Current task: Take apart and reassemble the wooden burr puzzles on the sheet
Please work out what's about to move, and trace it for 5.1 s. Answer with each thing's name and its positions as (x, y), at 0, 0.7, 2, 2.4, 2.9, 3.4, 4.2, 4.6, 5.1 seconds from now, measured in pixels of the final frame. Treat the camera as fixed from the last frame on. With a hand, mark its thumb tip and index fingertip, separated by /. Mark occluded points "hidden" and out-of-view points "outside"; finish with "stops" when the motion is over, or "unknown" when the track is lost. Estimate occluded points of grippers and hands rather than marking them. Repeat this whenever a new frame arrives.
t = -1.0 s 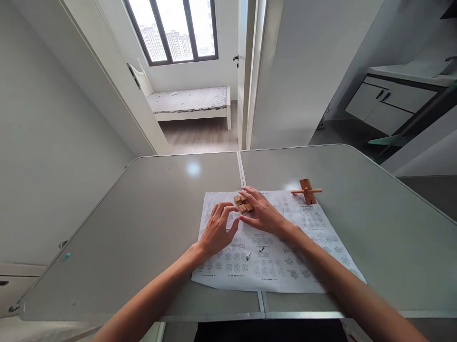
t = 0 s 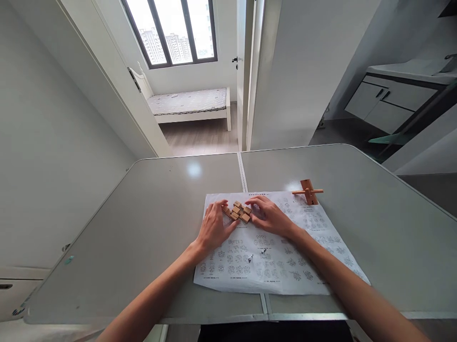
small light wooden burr puzzle: (238, 212) (237, 212) (238, 217) (242, 222) (243, 224) (246, 225) (243, 222) stops
left hand: (235, 221)/(229, 203) (234, 219)/(229, 201) (244, 227)/(237, 204) (244, 227)/(243, 210) (243, 226)/(247, 216) (247, 228)/(247, 215) stops
right hand: (254, 215)/(245, 205) (248, 205)/(247, 204) (241, 215)/(241, 213) (241, 214)/(249, 217) (240, 216)/(242, 222) (243, 213)/(245, 223) (246, 213)/(248, 224) (245, 213)/(249, 224) (245, 214)/(252, 225)

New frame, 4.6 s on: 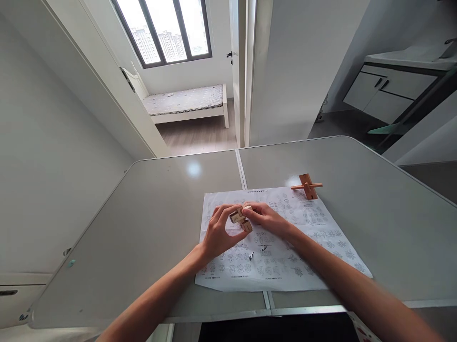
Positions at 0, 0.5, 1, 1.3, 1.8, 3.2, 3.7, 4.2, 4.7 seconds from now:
small light wooden burr puzzle: (241, 219) (241, 219) (232, 206) (230, 204) (234, 206) (240, 211) (241, 210) (284, 184) (287, 184)
left hand: (247, 227)/(243, 209) (246, 226)/(245, 210) (242, 215)/(230, 199) (238, 211)/(226, 197) (242, 215)/(230, 198) (247, 225)/(240, 202) (247, 223)/(237, 200) (238, 211)/(234, 203) (237, 212)/(235, 205)
right hand: (243, 211)/(247, 221) (243, 211)/(251, 223) (244, 207)/(244, 210) (241, 226)/(239, 217) (247, 214)/(246, 209) (246, 210)/(250, 216) (249, 201)/(258, 222) (279, 179)/(275, 190) (282, 178)/(275, 190)

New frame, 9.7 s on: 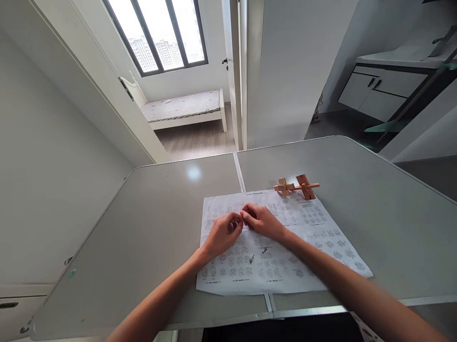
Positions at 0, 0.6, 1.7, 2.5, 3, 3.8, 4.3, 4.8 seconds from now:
flat notched wooden puzzle slat: (306, 187) (306, 187) (306, 187) (306, 187) (306, 187) (305, 181) (308, 182) (260, 194)
right hand: (241, 213)/(244, 221) (242, 213)/(245, 221) (241, 213)/(245, 221) (240, 212)/(245, 221) (286, 178)/(280, 197) (308, 176)/(306, 192) (299, 177)/(301, 193) (253, 208)/(264, 222)

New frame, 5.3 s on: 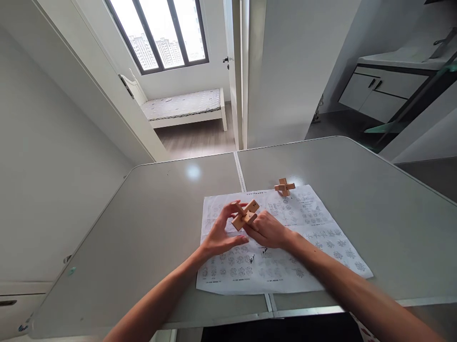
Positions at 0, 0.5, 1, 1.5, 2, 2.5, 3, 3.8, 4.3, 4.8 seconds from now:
flat notched wooden puzzle slat: (245, 216) (237, 224) (236, 219) (234, 218) (233, 217) (235, 214) (236, 215) (236, 214) (240, 210) (244, 204)
left hand: (248, 241)/(242, 203) (233, 245)/(249, 211) (232, 237)/(242, 207) (235, 237)/(240, 206) (238, 234)/(237, 204) (245, 232)/(233, 200) (248, 233)/(235, 198) (248, 231)/(235, 199) (244, 227)/(232, 195) unknown
right hand: (242, 227)/(250, 236) (238, 237)/(245, 248) (240, 229)/(243, 235) (240, 228)/(238, 232) (239, 226)/(241, 233) (240, 219)/(239, 229) (248, 206)/(255, 222) (247, 206)/(255, 220) (250, 202)/(259, 218) (250, 200)/(259, 214)

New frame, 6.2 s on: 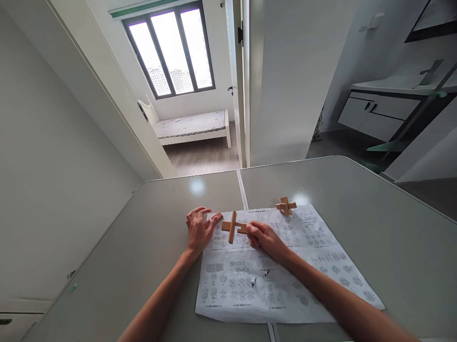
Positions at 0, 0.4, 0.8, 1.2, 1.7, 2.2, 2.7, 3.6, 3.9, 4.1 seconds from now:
flat notched wooden puzzle slat: (239, 227) (239, 231) (240, 231) (240, 230) (245, 224) (239, 230) (239, 228) (233, 238) (232, 226) (230, 225)
slotted wooden puzzle slat: (232, 227) (232, 233) (230, 234) (228, 233) (212, 219) (224, 229) (222, 234) hidden hidden hidden
left hand: (217, 216)/(213, 213) (239, 259)/(231, 211) (238, 251)/(233, 217) (236, 250)/(231, 217) (225, 232)/(217, 207) (230, 247)/(228, 213) (225, 243)/(232, 218) (233, 245)/(239, 223) (228, 231)/(234, 224) (224, 229)/(231, 219)
right hand: (247, 225)/(254, 238) (247, 228)/(255, 241) (249, 227)/(259, 239) (250, 225)/(261, 238) (255, 221)/(265, 233) (247, 228)/(251, 236) (249, 222)/(248, 230) (246, 231)/(241, 232) (252, 220)/(253, 211) (260, 214)/(266, 204)

